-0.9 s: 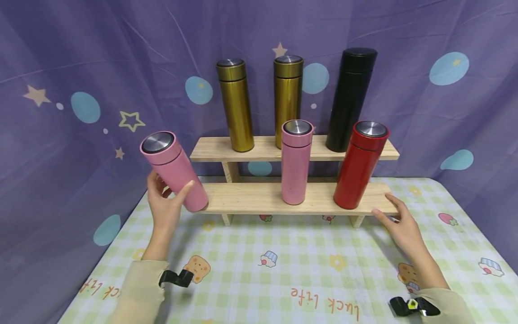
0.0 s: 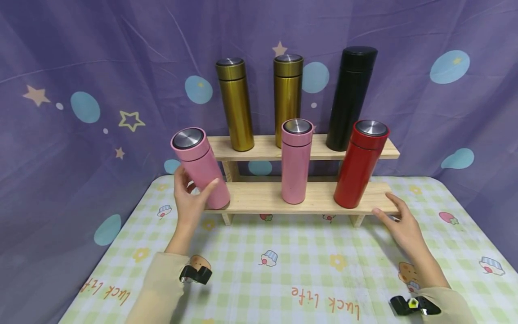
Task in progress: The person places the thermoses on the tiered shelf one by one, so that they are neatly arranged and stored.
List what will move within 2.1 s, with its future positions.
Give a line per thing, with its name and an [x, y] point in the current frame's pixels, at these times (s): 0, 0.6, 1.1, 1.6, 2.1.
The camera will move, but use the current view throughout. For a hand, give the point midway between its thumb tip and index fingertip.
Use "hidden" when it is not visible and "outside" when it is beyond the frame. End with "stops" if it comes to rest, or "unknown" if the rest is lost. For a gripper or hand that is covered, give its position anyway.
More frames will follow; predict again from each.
pink thermos: [202, 168] [223, 167] [237, 163] [243, 163] hidden
left hand: [198, 171] [218, 167] [231, 165] [237, 164] unknown

